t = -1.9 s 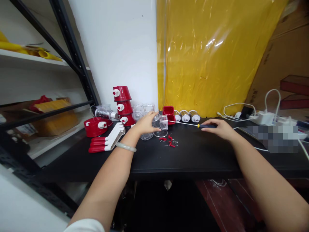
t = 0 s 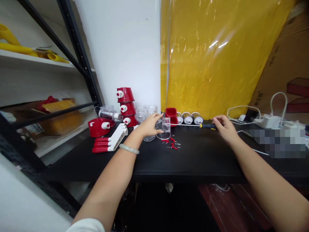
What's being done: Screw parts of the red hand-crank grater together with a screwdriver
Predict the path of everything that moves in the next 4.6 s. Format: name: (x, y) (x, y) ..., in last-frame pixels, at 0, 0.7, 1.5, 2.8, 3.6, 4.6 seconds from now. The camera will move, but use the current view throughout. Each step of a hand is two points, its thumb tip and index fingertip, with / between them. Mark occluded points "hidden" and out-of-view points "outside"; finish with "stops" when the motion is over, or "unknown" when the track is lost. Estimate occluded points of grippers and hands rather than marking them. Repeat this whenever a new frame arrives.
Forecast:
long screwdriver with black and yellow handle: (197, 126) (192, 122) stops
right hand: (212, 120)/(213, 121) (206, 114)/(209, 120) (215, 111)/(213, 112) (210, 114)/(213, 114) stops

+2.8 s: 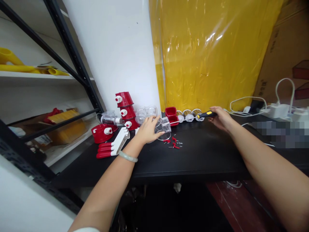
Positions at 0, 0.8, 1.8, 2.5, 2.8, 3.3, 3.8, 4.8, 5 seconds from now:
right hand: (209, 109)/(213, 109) (209, 109)/(212, 111) (209, 110)/(211, 110) (211, 107)/(211, 112) (214, 106)/(211, 110) (213, 107)/(211, 112) (215, 104)/(213, 108) (210, 109)/(210, 110) (208, 109)/(210, 112)

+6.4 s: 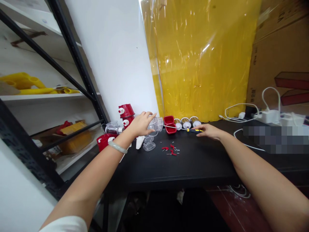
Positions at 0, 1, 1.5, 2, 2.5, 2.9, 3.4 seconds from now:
long screwdriver with black and yellow handle: (184, 130) (192, 129) (193, 123) (190, 124) stops
clear plastic grater housing: (155, 126) (161, 132) (157, 125) (157, 129) stops
left hand: (155, 130)/(157, 114) (159, 130)/(169, 128) (156, 130)/(158, 116) (157, 135)/(157, 121) stops
right hand: (197, 136)/(192, 131) (205, 133)/(200, 129) (204, 128)/(201, 124) (201, 127)/(199, 123) (200, 127)/(198, 123) (200, 127)/(198, 123) (198, 121)/(200, 118)

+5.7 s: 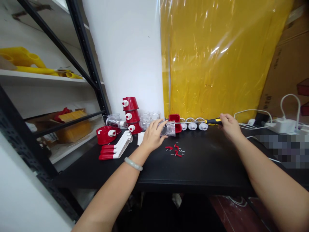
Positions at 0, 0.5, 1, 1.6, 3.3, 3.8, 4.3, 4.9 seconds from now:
right hand: (219, 114)/(220, 120) (219, 114)/(221, 123) (216, 115)/(218, 121) (216, 115)/(213, 121) unknown

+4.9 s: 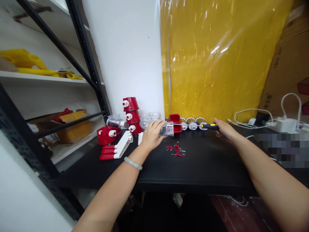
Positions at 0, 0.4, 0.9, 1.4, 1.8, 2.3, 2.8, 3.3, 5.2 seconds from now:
right hand: (212, 118)/(212, 124) (220, 116)/(218, 119) (219, 117)/(218, 119) (217, 119)/(218, 120) (218, 121)/(219, 119) (215, 121)/(219, 117) (212, 119)/(215, 123) (215, 117)/(216, 123) (214, 118)/(216, 123)

